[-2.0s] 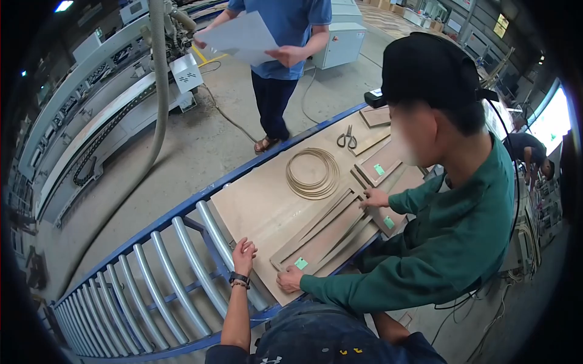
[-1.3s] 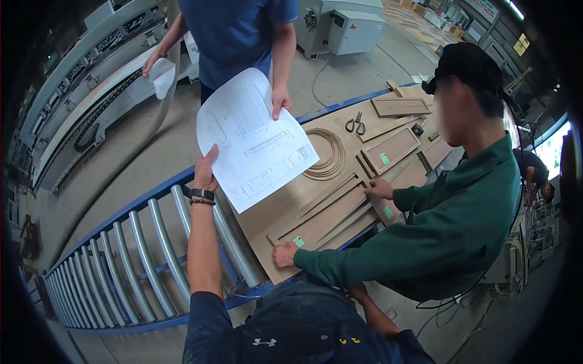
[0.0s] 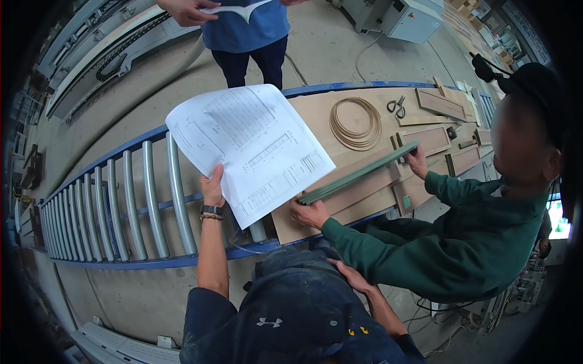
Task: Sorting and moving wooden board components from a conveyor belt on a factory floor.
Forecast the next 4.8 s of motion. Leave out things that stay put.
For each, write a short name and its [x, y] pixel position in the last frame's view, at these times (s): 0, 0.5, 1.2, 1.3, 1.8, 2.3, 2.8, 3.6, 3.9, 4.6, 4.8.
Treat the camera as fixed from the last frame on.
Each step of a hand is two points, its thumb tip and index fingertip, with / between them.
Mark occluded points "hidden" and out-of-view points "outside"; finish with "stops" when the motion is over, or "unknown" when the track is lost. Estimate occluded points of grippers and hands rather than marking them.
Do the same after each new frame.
white paper drawing sheet: [250, 150] [256, 178] [267, 190] [266, 191] [261, 207] [263, 221] [247, 223] [265, 201] [261, 132] stops
left hand: [221, 166]/[218, 158] [217, 188]/[216, 176] [220, 184]/[220, 171] [219, 184]/[218, 170] [223, 191]/[225, 179] [218, 198]/[216, 203] [206, 200]/[206, 208] [205, 146]/[209, 151] [173, 169]/[197, 156] [206, 185]/[229, 179] [211, 186]/[231, 183]
right hand: [339, 261]/[329, 263] [347, 198]/[323, 192] [308, 185]/[308, 168] [307, 190]/[306, 174] [307, 187]/[301, 177] [313, 189]/[303, 191] [294, 196]/[293, 194] [319, 177]/[302, 174] [319, 187]/[307, 179] [305, 211]/[295, 208] [293, 220]/[287, 213]

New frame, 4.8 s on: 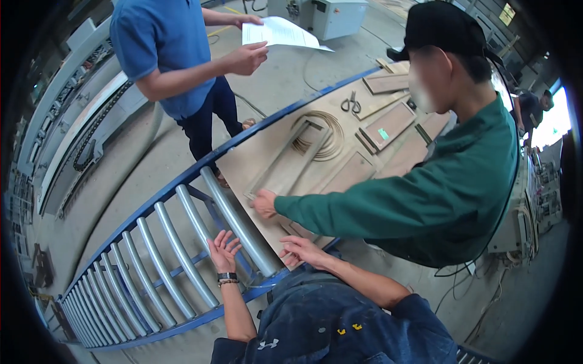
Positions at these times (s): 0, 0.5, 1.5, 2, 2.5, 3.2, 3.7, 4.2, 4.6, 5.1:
left hand: [208, 241]/[225, 232] [219, 246]/[231, 244] [260, 258]/[265, 259] [284, 278]/[287, 280] [284, 300]/[284, 303] [280, 290]/[279, 294] [273, 267]/[274, 266] [278, 261]/[279, 260] stops
right hand: [287, 246]/[281, 241] [333, 264]/[333, 257] [375, 289]/[372, 288] [374, 320]/[372, 319] [375, 314]/[372, 314] [366, 318]/[364, 319] [358, 308]/[355, 309] [349, 321]/[347, 319] [343, 322]/[341, 319] [340, 321]/[340, 318]

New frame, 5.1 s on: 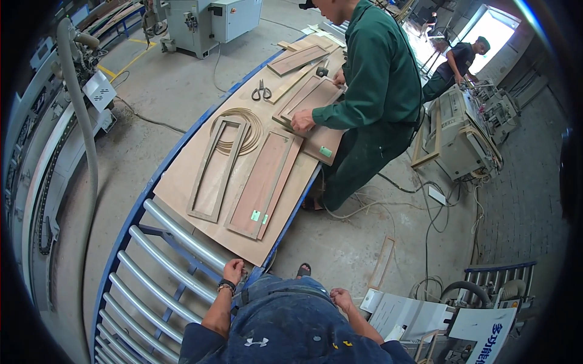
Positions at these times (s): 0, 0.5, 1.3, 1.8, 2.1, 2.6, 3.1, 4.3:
left hand: [242, 262]/[244, 261] [241, 259]/[243, 259] [242, 259]/[244, 258] [242, 258]/[244, 258] [242, 257]/[244, 257] [243, 258]/[245, 257] [246, 259]/[247, 258] [259, 263]/[261, 267]
right hand: [332, 295]/[331, 292] [330, 292]/[329, 292] [330, 294]/[327, 293] [331, 293]/[329, 292] [330, 292]/[328, 292] [331, 294]/[329, 292] [333, 295]/[331, 294] [337, 219]/[336, 219]

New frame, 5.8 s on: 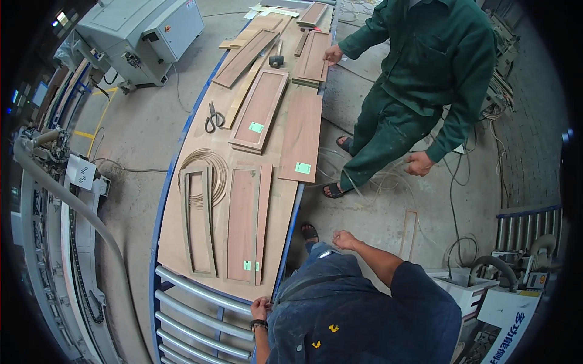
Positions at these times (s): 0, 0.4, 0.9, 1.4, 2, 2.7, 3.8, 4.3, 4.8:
narrow rectangular wooden frame: [243, 224] [243, 224] [243, 224] [243, 224] [244, 228] [241, 239] [241, 238] [244, 238] [213, 227]
left hand: [264, 297]/[266, 298] [265, 298]/[266, 298] [264, 298]/[267, 298] [260, 298]/[263, 297] [246, 282]/[248, 284] [241, 290]/[243, 293] [241, 297]/[242, 303] [240, 292]/[239, 297] [212, 288]/[213, 285]
right hand: [334, 241]/[334, 241] [338, 246]/[339, 246] [340, 247]/[339, 248] [339, 251]/[338, 251] [344, 254]/[343, 255] [342, 257]/[341, 257] [258, 194]/[249, 196] [317, 199]/[318, 183] [350, 261]/[356, 250]

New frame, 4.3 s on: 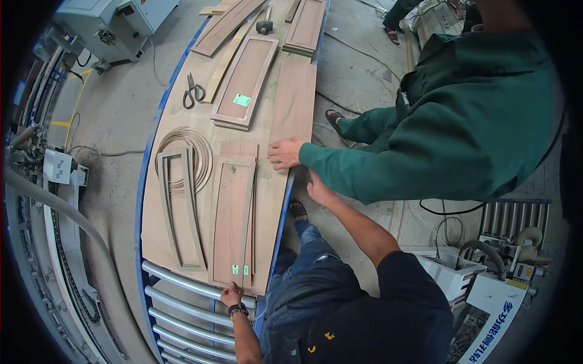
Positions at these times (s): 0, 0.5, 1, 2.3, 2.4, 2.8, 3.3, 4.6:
narrow rectangular wooden frame: [232, 224] [197, 217] [170, 201] stops
long wooden board with green label: [235, 209] [235, 209] [235, 209] [239, 206] [236, 212] [251, 237] stops
left hand: [233, 282]/[232, 287] [203, 282]/[204, 278] [179, 255]/[175, 258] [268, 263]/[257, 270] [262, 270]/[251, 278] [253, 291]/[240, 296] [247, 289]/[237, 293] [246, 294]/[238, 295]
right hand: [311, 180]/[313, 163] [345, 244]/[350, 231] [335, 234]/[338, 222] [258, 158]/[257, 143] [258, 163]/[255, 148] [291, 204]/[287, 184] [304, 208]/[298, 189] [307, 193]/[305, 186]

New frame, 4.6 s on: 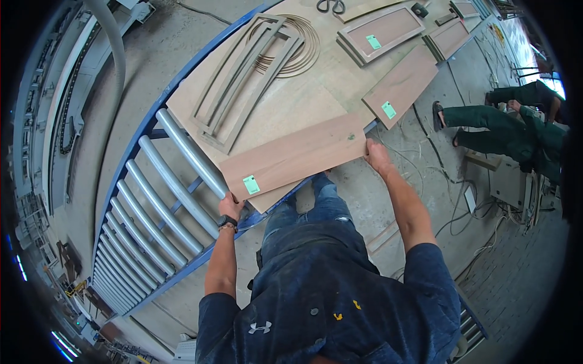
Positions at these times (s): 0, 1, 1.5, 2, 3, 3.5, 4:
right hand: [367, 153]/[370, 145] [355, 204]/[368, 192] [346, 216]/[351, 208] [344, 210]/[348, 202] [346, 209]/[348, 203] [345, 207]/[347, 200] [280, 166]/[282, 168]

